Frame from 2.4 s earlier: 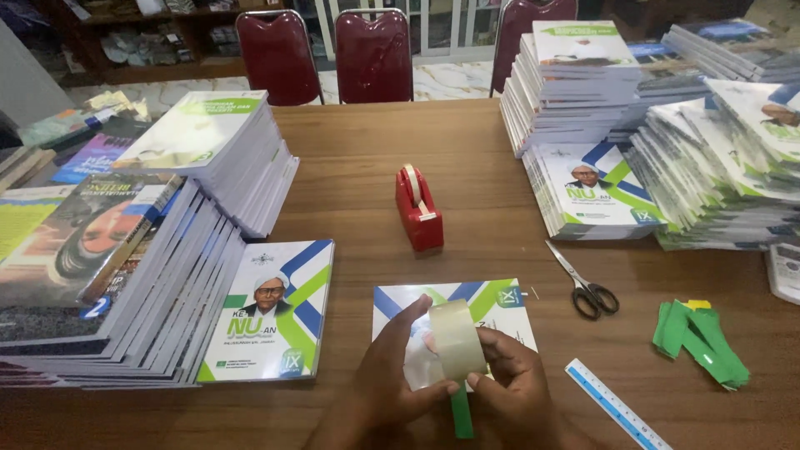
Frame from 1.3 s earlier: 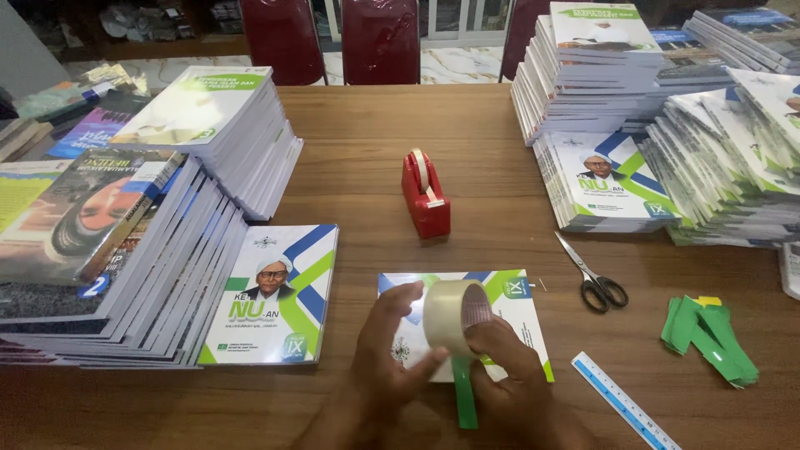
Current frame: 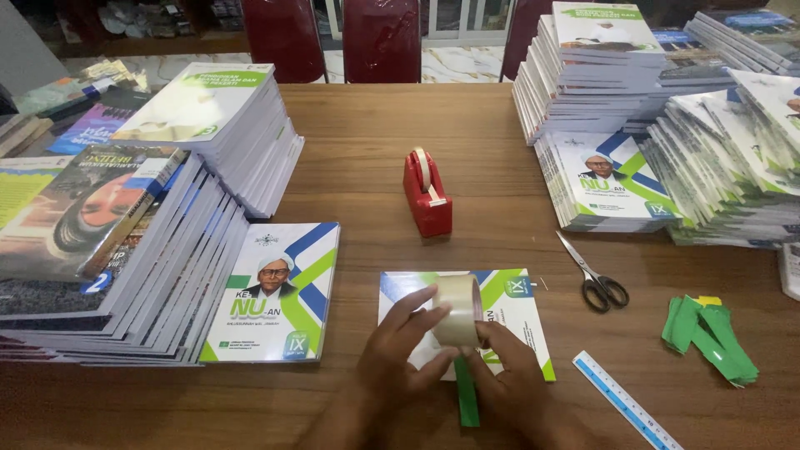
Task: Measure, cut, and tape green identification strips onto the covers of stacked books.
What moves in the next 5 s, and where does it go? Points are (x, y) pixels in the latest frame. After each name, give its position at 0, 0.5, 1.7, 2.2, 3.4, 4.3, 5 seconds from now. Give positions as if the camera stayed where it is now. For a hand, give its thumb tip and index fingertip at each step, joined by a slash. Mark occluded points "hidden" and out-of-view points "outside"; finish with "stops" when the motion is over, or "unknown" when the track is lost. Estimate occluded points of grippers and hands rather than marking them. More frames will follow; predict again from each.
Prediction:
roll of clear packing tape: (459, 311) (464, 322) (464, 318) (460, 323) (465, 321) (482, 317) (467, 321)
left hand: (453, 350)/(445, 309) (459, 360)/(448, 306) (449, 342)/(450, 327) (447, 342)/(440, 342) (447, 350)/(443, 350) (453, 335)/(464, 326) (447, 347)/(444, 350)
right hand: (465, 347)/(458, 333) (475, 369)/(465, 319) (461, 357)/(471, 312) (456, 360)/(466, 315) (466, 357)/(458, 326) (471, 348)/(481, 318) (468, 358)/(458, 323)

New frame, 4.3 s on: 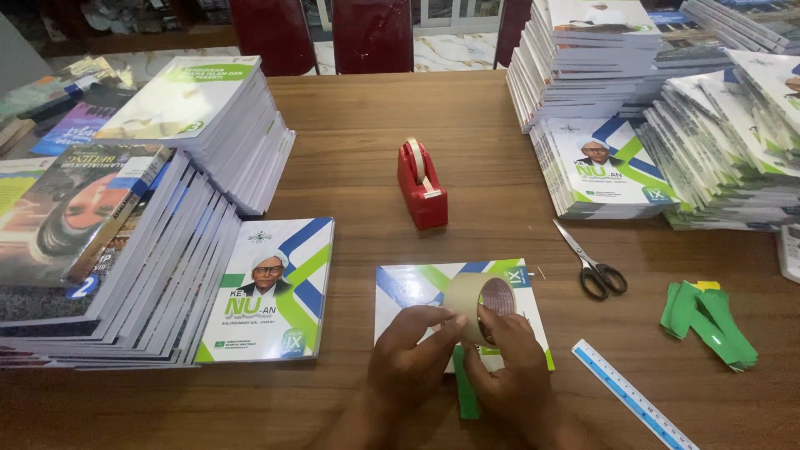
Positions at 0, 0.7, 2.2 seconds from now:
roll of clear packing tape: (479, 310) (464, 314) (475, 329)
left hand: (450, 329)/(460, 320) (444, 341)/(441, 344) (469, 359)/(455, 308)
right hand: (468, 342)/(478, 310) (466, 351)/(455, 316) (483, 330)/(478, 326)

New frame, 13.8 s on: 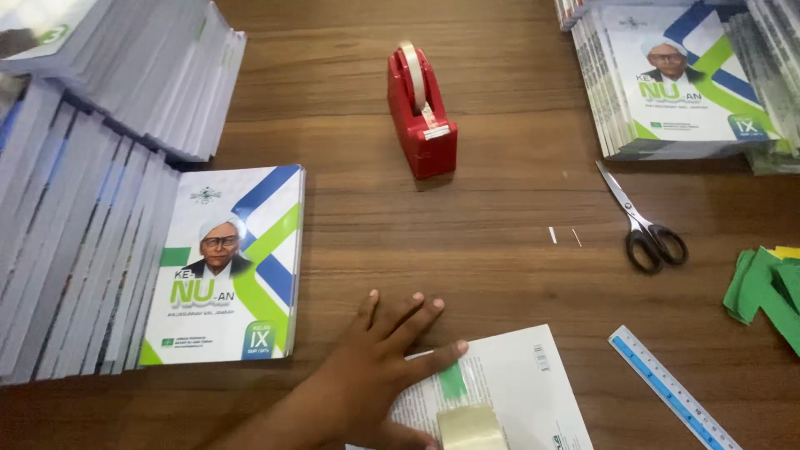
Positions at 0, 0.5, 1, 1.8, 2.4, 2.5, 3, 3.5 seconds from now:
roll of clear packing tape: hidden hidden (471, 304) (444, 316) (418, 319) (420, 320) (418, 329) (417, 332)
white, green and blue textbook: (481, 406) (485, 397) (467, 333) (459, 340) stops
black-handled scissors: (641, 226) (641, 226) (641, 226) (630, 238) (529, 271) (531, 274) (549, 270) (527, 397)
green paper strip: (451, 381) (453, 366) (517, 295) (510, 331) stops
left hand: outside/(461, 351) (413, 445)/(468, 372) (434, 268)/(418, 180) (441, 373)/(417, 346) (418, 360)/(393, 327) (420, 364)/(391, 326) (424, 392)/(392, 329) (420, 387)/(385, 334)

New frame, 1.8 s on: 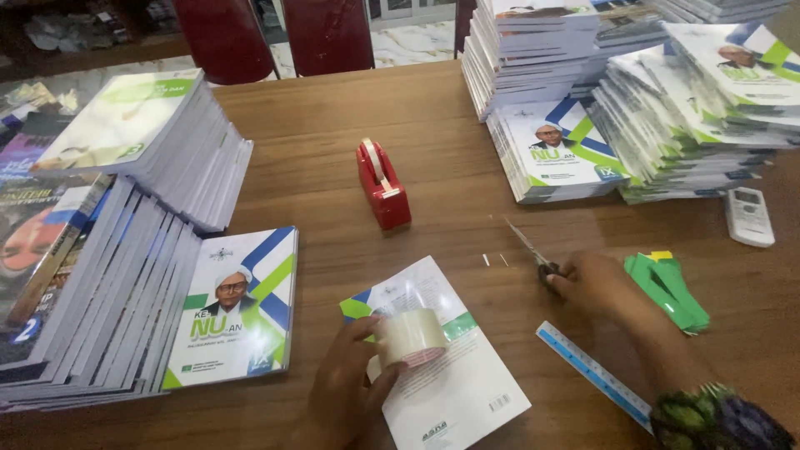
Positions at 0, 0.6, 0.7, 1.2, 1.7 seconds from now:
roll of clear packing tape: (410, 339) (393, 349) (395, 351) (393, 357) (392, 360)
black-handled scissors: (541, 262) (469, 293) (471, 295) (482, 290) (491, 408)
left hand: (402, 369)/(383, 351) (389, 370)/(369, 348) (391, 374)/(367, 348) (394, 392)/(368, 351) (391, 390)/(363, 354)
right hand: (548, 283)/(562, 292) (451, 321)/(467, 310) (453, 323)/(467, 311) (465, 319)/(477, 302) (498, 406)/(485, 426)

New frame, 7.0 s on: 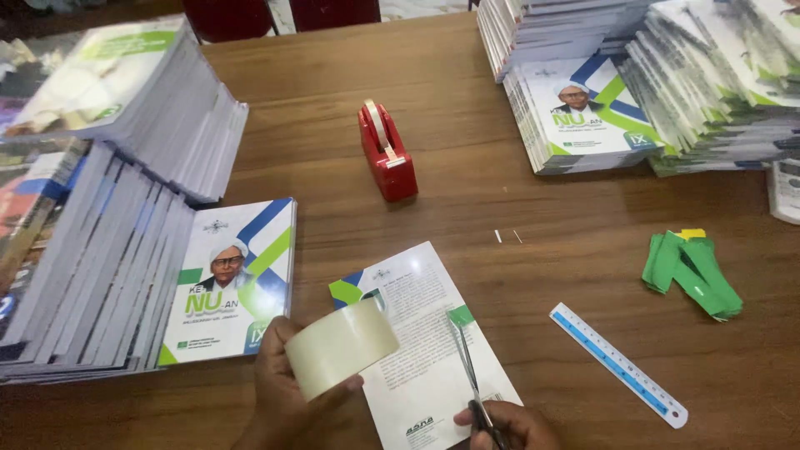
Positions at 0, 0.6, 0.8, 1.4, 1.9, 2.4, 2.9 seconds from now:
roll of clear packing tape: (341, 347) (440, 240) (462, 226) (473, 214) stops
black-handled scissors: hidden (530, 220) (537, 214) (542, 234) (536, 239) stops
left hand: (358, 385)/(311, 346) (420, 215)/(423, 226) (446, 196)/(436, 219) (441, 231)/(422, 197) (405, 314)/(389, 266) (408, 329)/(408, 308) (398, 307)/(369, 278)

